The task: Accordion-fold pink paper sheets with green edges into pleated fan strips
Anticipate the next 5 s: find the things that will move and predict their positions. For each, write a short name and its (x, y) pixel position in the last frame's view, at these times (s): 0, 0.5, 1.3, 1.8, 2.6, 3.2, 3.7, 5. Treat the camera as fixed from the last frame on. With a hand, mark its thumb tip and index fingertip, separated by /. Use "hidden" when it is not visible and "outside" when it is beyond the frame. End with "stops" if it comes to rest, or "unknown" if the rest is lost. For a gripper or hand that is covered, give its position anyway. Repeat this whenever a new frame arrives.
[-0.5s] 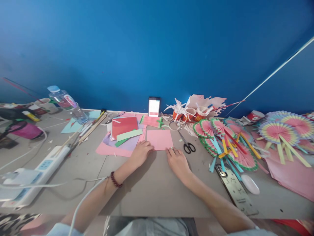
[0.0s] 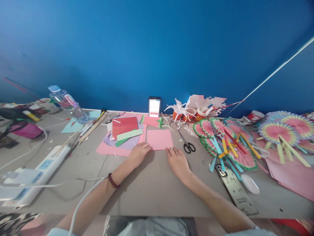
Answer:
left hand: (151, 150)/(152, 151) (150, 149)/(151, 151) (152, 163)/(155, 150) (155, 163)/(157, 151) (156, 161)/(159, 149) (154, 157)/(157, 149) (151, 149)/(153, 146) (152, 152)/(152, 145)
right hand: (171, 157)/(166, 149) (171, 156)/(166, 149) (167, 159)/(165, 149) (166, 160)/(164, 149) (165, 160)/(163, 149) (165, 160)/(162, 149) (172, 150)/(169, 147) (174, 144)/(173, 145)

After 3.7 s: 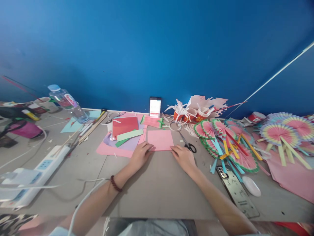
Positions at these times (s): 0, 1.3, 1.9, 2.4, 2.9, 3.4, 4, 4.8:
pink paper sheet with green edges: (160, 140) (163, 135) (169, 142) (164, 141) (161, 140) stops
left hand: (152, 150)/(154, 147) (153, 153)/(154, 146) (160, 158)/(162, 155) (152, 152)/(155, 149) (151, 150)/(153, 149) (153, 152)/(154, 153) (151, 149)/(154, 145) (152, 147)/(154, 149)
right hand: (173, 151)/(170, 148) (175, 145)/(174, 146) (165, 155)/(163, 154) (167, 158)/(166, 159) (178, 147)/(173, 145) (174, 151)/(171, 153) (174, 151)/(171, 152) (174, 148)/(173, 150)

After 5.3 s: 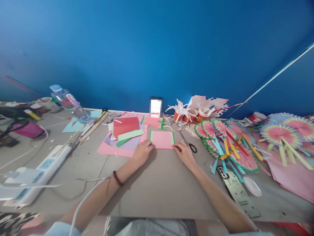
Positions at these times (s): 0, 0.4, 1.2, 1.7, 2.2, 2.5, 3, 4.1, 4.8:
left hand: (153, 147)/(154, 148) (152, 149)/(154, 150) (151, 150)/(152, 151) (150, 151)/(151, 152) (155, 161)/(155, 152) (156, 162)/(156, 152) (151, 151)/(154, 151) (152, 149)/(153, 149) (153, 149)/(154, 151)
right hand: (174, 147)/(172, 148) (175, 149)/(172, 150) (178, 154)/(174, 153) (179, 156)/(173, 152) (178, 158)/(173, 152) (173, 159)/(172, 152) (175, 154)/(174, 155) (174, 150)/(171, 148) (176, 149)/(173, 150)

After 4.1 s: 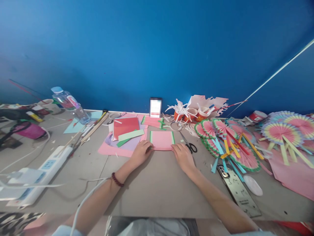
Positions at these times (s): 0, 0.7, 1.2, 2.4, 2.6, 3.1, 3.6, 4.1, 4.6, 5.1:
left hand: (152, 149)/(153, 149) (153, 149)/(154, 151) (153, 148)/(154, 149) (153, 148)/(154, 150) (153, 149)/(157, 150) (154, 150)/(156, 151) (153, 151)/(155, 152) (156, 160)/(157, 155) (159, 161)/(160, 150) (159, 162)/(162, 151)
right hand: (174, 150)/(171, 148) (176, 148)/(172, 150) (175, 148)/(172, 149) (175, 148)/(172, 149) (175, 149)/(171, 149) (175, 150)/(171, 150) (175, 150)/(172, 152) (177, 156)/(173, 153) (172, 160)/(169, 149) (171, 161)/(168, 150)

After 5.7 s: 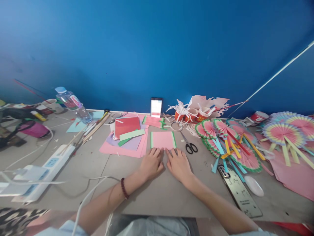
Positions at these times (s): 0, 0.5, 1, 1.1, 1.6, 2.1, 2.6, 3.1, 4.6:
left hand: (161, 162)/(165, 151) (158, 156)/(163, 150) (156, 150)/(158, 151) (156, 150)/(158, 151) (154, 148)/(159, 149) (158, 153)/(160, 147) (163, 157)/(166, 152) (156, 151)/(161, 149) (154, 146)/(158, 147)
right hand: (169, 160)/(166, 149) (170, 157)/(166, 149) (171, 150)/(169, 148) (171, 150)/(170, 148) (173, 148)/(171, 149) (176, 145)/(174, 147) (169, 150)/(169, 152) (170, 154)/(168, 152) (176, 147)/(175, 148)

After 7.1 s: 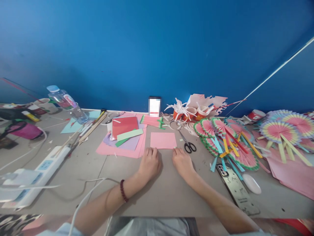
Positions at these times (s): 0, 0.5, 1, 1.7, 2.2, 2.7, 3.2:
left hand: (157, 157)/(157, 153) (155, 149)/(156, 148) (155, 150)/(156, 150) (160, 159)/(160, 148) (159, 162)/(162, 150) (159, 160)/(163, 150) (159, 156)/(163, 148)
right hand: (176, 155)/(173, 152) (173, 148)/(173, 149) (174, 149)/(171, 148) (174, 156)/(169, 148) (171, 160)/(169, 149) stops

